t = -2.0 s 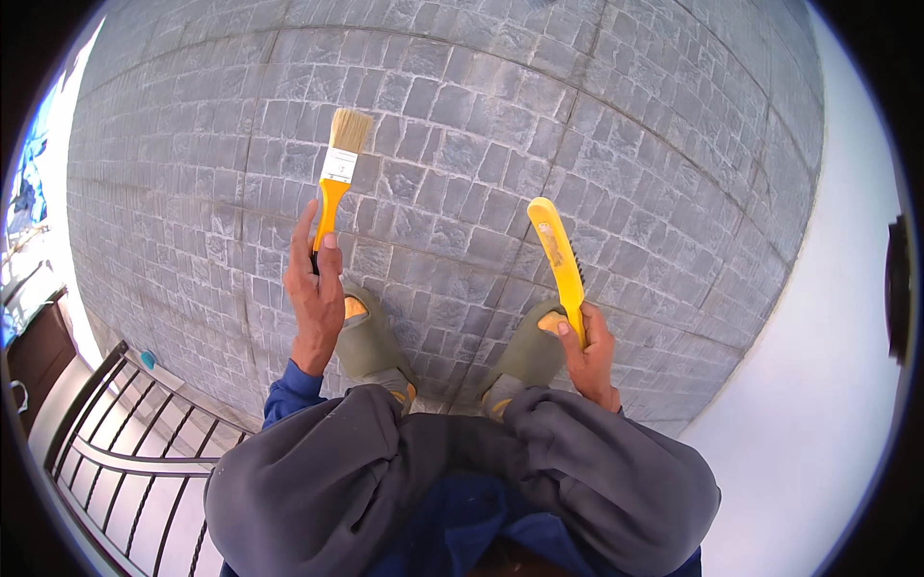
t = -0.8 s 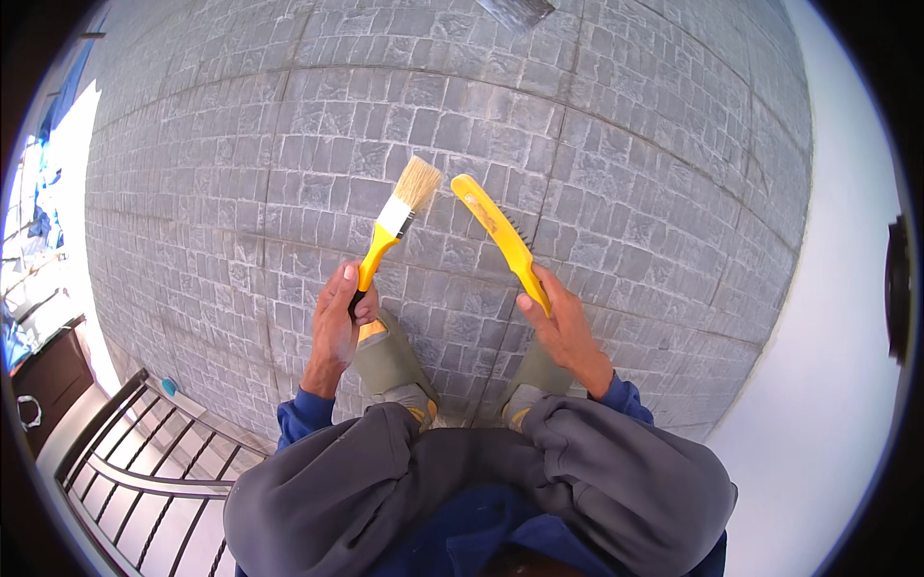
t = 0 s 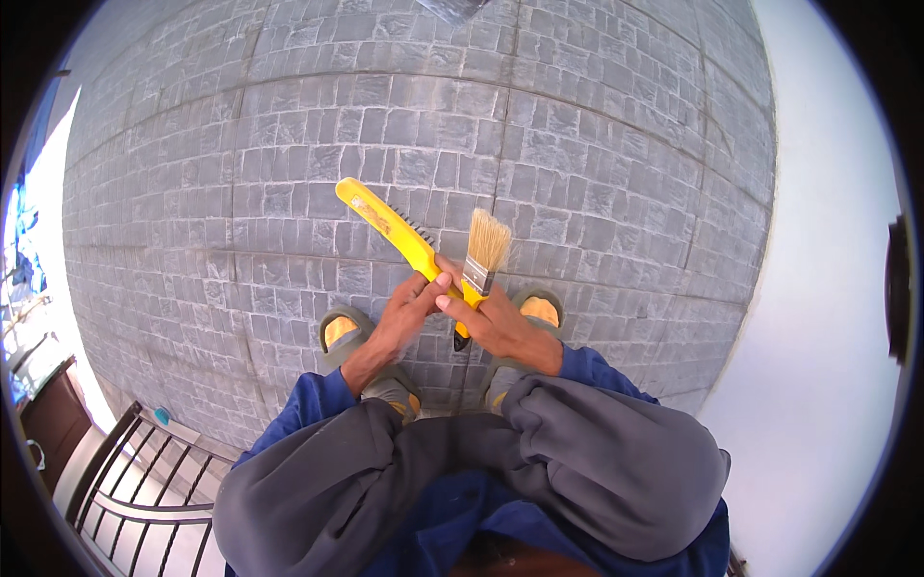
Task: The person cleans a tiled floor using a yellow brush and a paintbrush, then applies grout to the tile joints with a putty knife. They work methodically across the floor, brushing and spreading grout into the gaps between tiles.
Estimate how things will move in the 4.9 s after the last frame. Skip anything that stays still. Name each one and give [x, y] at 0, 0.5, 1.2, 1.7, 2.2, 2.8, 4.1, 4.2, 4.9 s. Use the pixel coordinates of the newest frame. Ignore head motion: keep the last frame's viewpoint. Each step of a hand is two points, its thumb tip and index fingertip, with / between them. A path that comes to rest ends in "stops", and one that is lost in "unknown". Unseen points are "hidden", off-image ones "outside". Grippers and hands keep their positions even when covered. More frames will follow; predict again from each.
yellow-handled paintbrush: [476, 278] [516, 268] [552, 316] [563, 324] [556, 314] [544, 310] [549, 307] [548, 306] [594, 232]
long yellow wire brush: [406, 239] [299, 262] [363, 286] [377, 288] [375, 291] [380, 289] [379, 286] [378, 286] [358, 286]
left hand: [439, 274]/[453, 274] [304, 304]/[309, 305] [356, 329]/[359, 342] [366, 326]/[368, 338] [366, 329]/[366, 340] [369, 331]/[369, 341] [369, 329]/[367, 343] [368, 329]/[366, 343] [358, 335]/[344, 319]
right hand: [441, 300]/[433, 263] [523, 284]/[518, 292] [527, 319]/[543, 330] [552, 320]/[554, 319] [566, 306]/[555, 293] [550, 306]/[555, 291] [534, 309]/[545, 286] [535, 309]/[545, 283] [580, 229]/[604, 199]

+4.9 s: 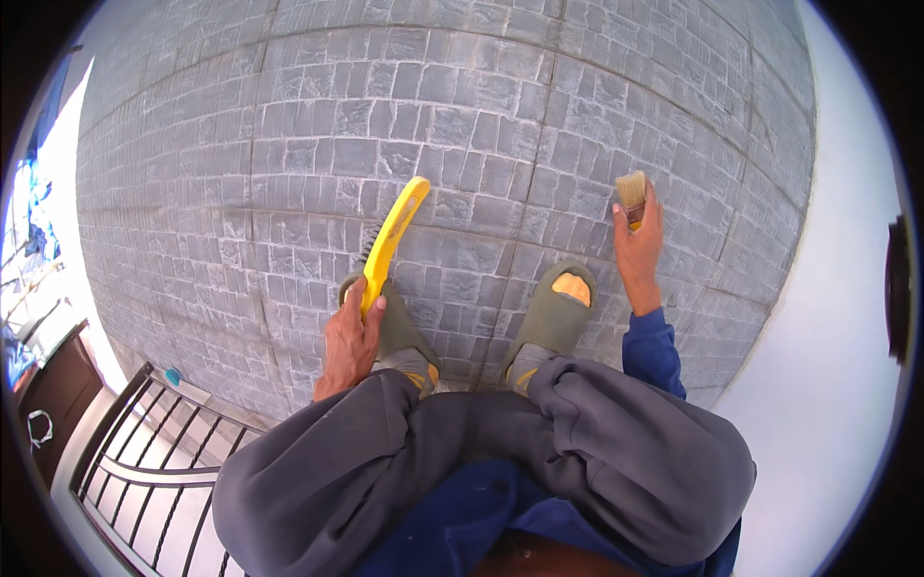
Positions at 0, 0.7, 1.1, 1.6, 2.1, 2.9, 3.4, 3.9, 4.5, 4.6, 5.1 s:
yellow-handled paintbrush: [634, 212] [631, 221] [600, 258] [565, 281] [567, 277] [569, 274] [556, 292] [544, 293] [541, 291] stops
long yellow wire brush: [383, 248] [414, 167] [344, 122] [349, 158] [300, 122] [331, 114] [314, 144] [323, 127] [355, 118] [440, 123] [363, 120]
left hand: [380, 300]/[365, 283] [407, 206]/[395, 200] [343, 167]/[340, 171] [344, 202]/[337, 206] [300, 161]/[299, 174] [317, 157]/[314, 170] [288, 172]/[273, 161] [306, 143]/[290, 133] [340, 133]/[312, 126] [401, 137]/[369, 126] [349, 134]/[319, 128]
right hand: [620, 207]/[647, 179] [618, 224]/[630, 218] [586, 259]/[599, 244] [553, 284]/[562, 270] [554, 281]/[563, 272] [556, 278]/[563, 271] [543, 292]/[560, 282] [547, 297]/[555, 282] stops

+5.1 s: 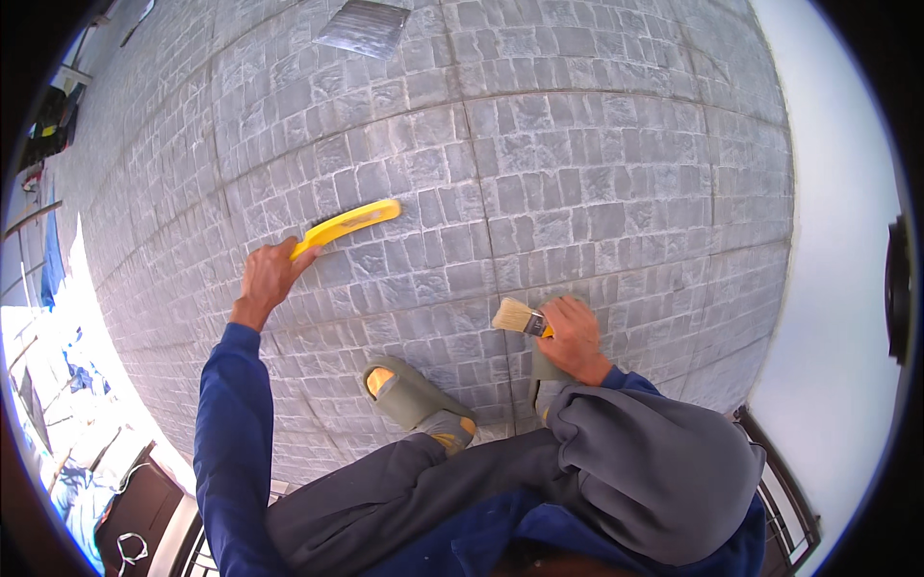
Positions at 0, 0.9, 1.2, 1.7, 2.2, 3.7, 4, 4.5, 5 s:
yellow-handled paintbrush: [534, 325] [542, 319] [544, 317] [550, 312] [552, 314] [548, 317] [543, 321] stops
long yellow wire brush: [329, 231] [415, 200] [268, 254] [322, 235] [290, 242] [417, 180] [283, 233] [310, 222] [367, 202]
left hand: [322, 249]/[297, 250] [397, 226]/[361, 227] [264, 273]/[244, 278] [305, 263]/[283, 268] [285, 264]/[265, 269] [404, 209]/[362, 214] [284, 249]/[263, 264] [319, 255]/[325, 283] [384, 225]/[382, 250]

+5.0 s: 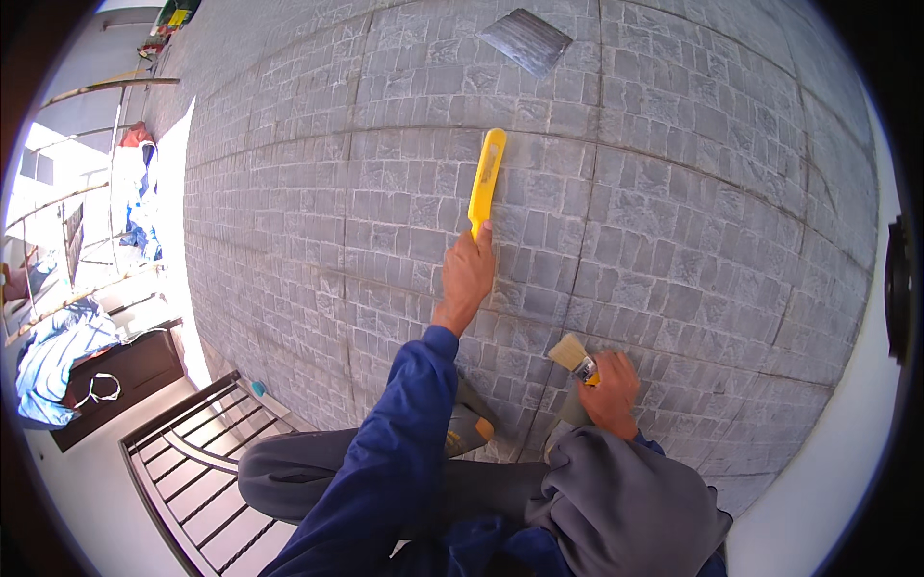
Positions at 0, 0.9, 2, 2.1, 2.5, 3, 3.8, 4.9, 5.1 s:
long yellow wire brush: [481, 199] [479, 246] [458, 161] [460, 166] [469, 156] [496, 197] [517, 191] [525, 195] [525, 229]
left hand: [488, 226]/[477, 247] [487, 260]/[481, 285] [455, 184]/[457, 225] [459, 189]/[461, 231] [470, 184]/[475, 228] [494, 225]/[493, 263] [521, 215]/[505, 243] [525, 222]/[516, 256] [527, 241]/[514, 267]

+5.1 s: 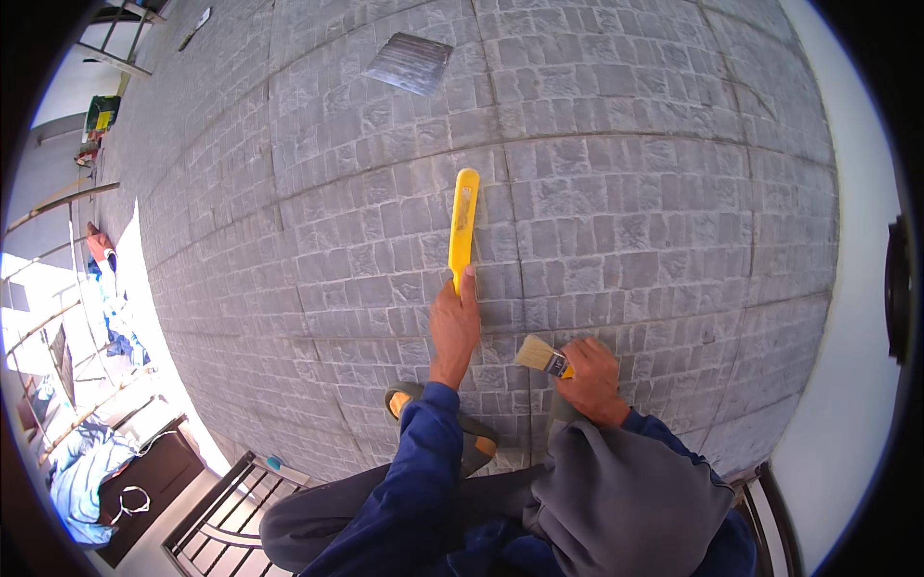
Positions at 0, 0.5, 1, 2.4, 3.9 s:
long yellow wire brush: [461, 248] [436, 195] [409, 219] [423, 218] [386, 188]
left hand: [464, 259]/[463, 287] [442, 209]/[444, 245] [412, 230]/[427, 272] [436, 232]/[432, 258] [388, 203]/[396, 247]

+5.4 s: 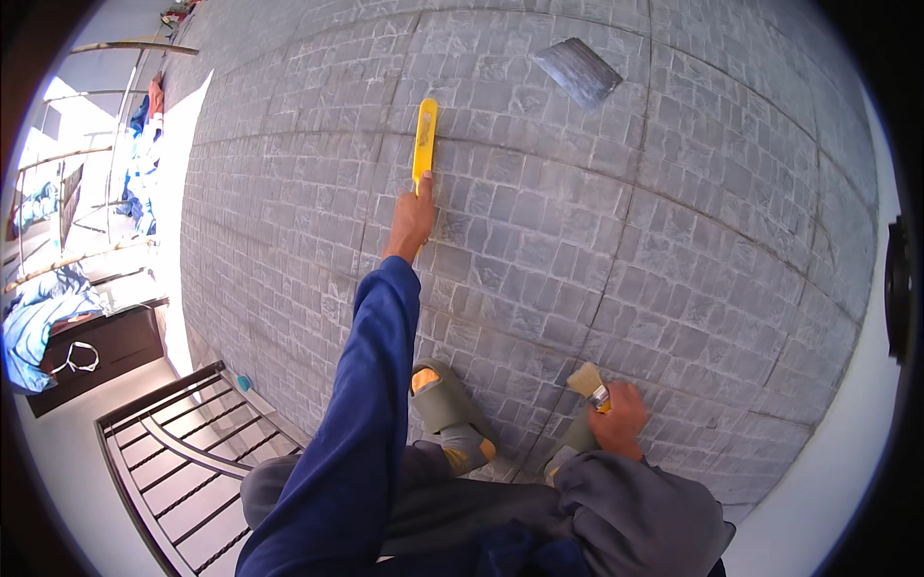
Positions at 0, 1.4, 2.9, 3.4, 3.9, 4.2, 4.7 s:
yellow-handled paintbrush: [598, 395] [609, 386] [498, 321] [547, 343] [554, 343] [579, 333] [565, 297]
long yellow wire brush: [423, 159] [397, 250] [310, 242] [441, 286] [465, 284] [514, 280] [398, 268]
left hand: [428, 175]/[432, 216] [398, 275]/[390, 277] [304, 276]/[299, 296] [425, 316]/[403, 318] [448, 313]/[431, 315] [491, 311]/[476, 306] [404, 304]/[415, 315]
right hand: [593, 403]/[604, 392] [600, 390]/[613, 386] [514, 330]/[520, 321] [560, 359]/[543, 323] [564, 356]/[549, 317] [565, 352]/[567, 314] [545, 325]/[562, 300]

